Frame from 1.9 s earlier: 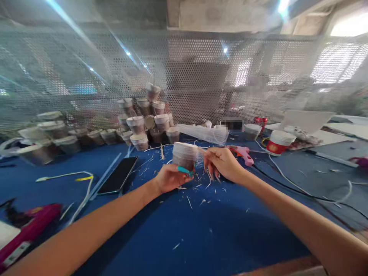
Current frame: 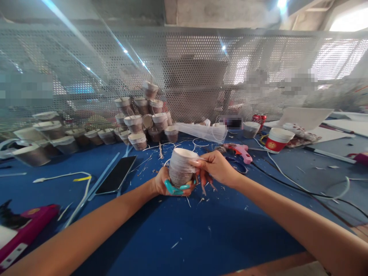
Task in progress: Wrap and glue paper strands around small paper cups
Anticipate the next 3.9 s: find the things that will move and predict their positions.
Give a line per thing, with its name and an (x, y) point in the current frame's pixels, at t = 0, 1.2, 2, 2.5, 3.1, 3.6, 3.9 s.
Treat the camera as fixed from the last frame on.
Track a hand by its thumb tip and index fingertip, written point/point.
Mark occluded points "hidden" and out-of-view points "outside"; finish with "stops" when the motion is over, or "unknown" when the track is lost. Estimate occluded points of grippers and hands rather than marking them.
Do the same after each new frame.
paper-wrapped small cup: (182, 167) (184, 172) (199, 164) (203, 171) (204, 172) (202, 169) (203, 166)
left hand: (184, 164)/(195, 177) (183, 165)/(197, 185) (187, 170)/(191, 162) (192, 184)/(196, 179) (197, 184)/(196, 180) (190, 165)/(193, 159) (178, 145)/(170, 150)
right hand: (190, 162)/(199, 174) (195, 167)/(184, 168) (195, 158)/(205, 160) (194, 170)/(196, 155) (191, 171)/(195, 155) (195, 165)/(198, 154) (196, 163)/(200, 154)

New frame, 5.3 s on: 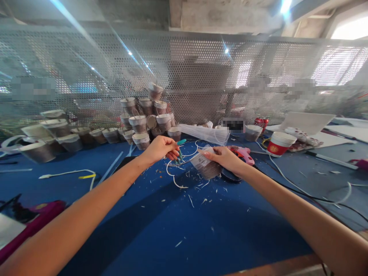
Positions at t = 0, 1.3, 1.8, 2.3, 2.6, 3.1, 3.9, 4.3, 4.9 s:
paper-wrapped small cup: (206, 164) (201, 165) (203, 167) (200, 168) (200, 169) (198, 170) (201, 167) (203, 167) (204, 165)
left hand: (182, 146)/(179, 152) (202, 179)/(200, 174) (197, 179)/(198, 174) (198, 173)/(195, 177) (195, 173)/(188, 178) (194, 174)/(194, 177) (201, 179)/(201, 179) (202, 182)/(204, 174) (199, 176)/(198, 176)
right hand: (203, 153)/(207, 160) (196, 163)/(201, 158) (200, 157)/(201, 156) (195, 166)/(198, 157) (195, 163)/(197, 165) (191, 166)/(198, 167) (194, 165)/(204, 167) (196, 160)/(204, 164) (198, 156)/(202, 163)

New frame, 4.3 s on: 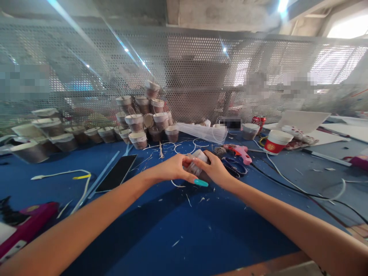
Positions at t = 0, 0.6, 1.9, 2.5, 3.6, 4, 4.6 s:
left hand: (198, 182)/(201, 173) (196, 175)/(195, 175) (176, 154)/(170, 158) (175, 153)/(168, 157) (173, 151)/(168, 142) (175, 152)/(171, 143) (180, 157)/(178, 144)
right hand: (193, 159)/(201, 162) (195, 155)/(199, 162) (207, 147)/(202, 156) (207, 147)/(202, 155) (208, 147)/(201, 156) (208, 146)/(203, 156) (201, 153)/(203, 156)

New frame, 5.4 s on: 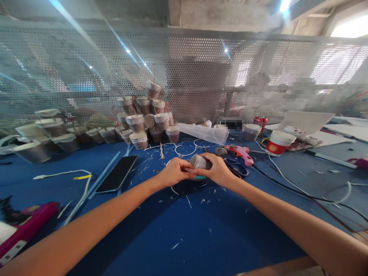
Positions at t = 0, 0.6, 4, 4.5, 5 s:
paper-wrapped small cup: (200, 166) (200, 167) (194, 160) stops
pink hot glue gun: (243, 153) (243, 153) (220, 140) (218, 141) (216, 143)
left hand: (197, 178)/(194, 177) (195, 175)/(191, 174) (195, 170)/(194, 170) stops
right hand: (193, 171)/(197, 162) (197, 168)/(195, 159) (223, 150)/(225, 137) (223, 152)/(222, 138) (221, 153)/(219, 140)

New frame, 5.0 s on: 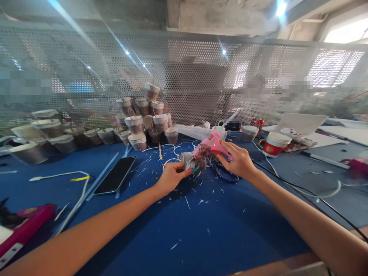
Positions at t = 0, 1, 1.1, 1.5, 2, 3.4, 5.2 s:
pink hot glue gun: (214, 144) (214, 146) (214, 146) (213, 146) (213, 145) (212, 146) (240, 150)
right hand: (218, 154)/(217, 142) (215, 156)/(220, 147) (213, 156)/(220, 148) (218, 155)/(219, 151) (221, 152)/(220, 150) (216, 155)/(218, 150) (236, 145)/(246, 142)

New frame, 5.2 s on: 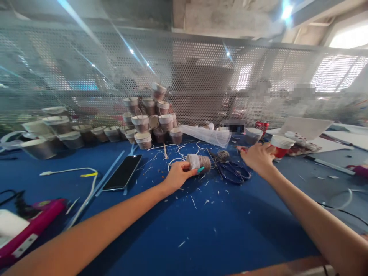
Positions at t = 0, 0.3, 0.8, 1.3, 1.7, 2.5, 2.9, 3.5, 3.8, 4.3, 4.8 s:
paper-wrapped small cup: hidden (198, 164) (191, 166) (194, 162) (196, 162) stops
pink hot glue gun: (245, 152) (248, 153) (254, 156) stops
thin wooden stick: (165, 152) (165, 152) (168, 151) (183, 108) (207, 155) (201, 164) (201, 164) (201, 164) (202, 164) (202, 163) (205, 150)
right hand: (242, 147)/(252, 144) (182, 139)/(185, 142) (157, 150)/(160, 147) (186, 116)/(186, 119) (213, 156)/(214, 160) (210, 164)/(210, 169) (212, 164)/(213, 170) (210, 165)/(215, 165) (212, 164)/(215, 168) (215, 161)/(215, 168) (216, 154)/(218, 162)

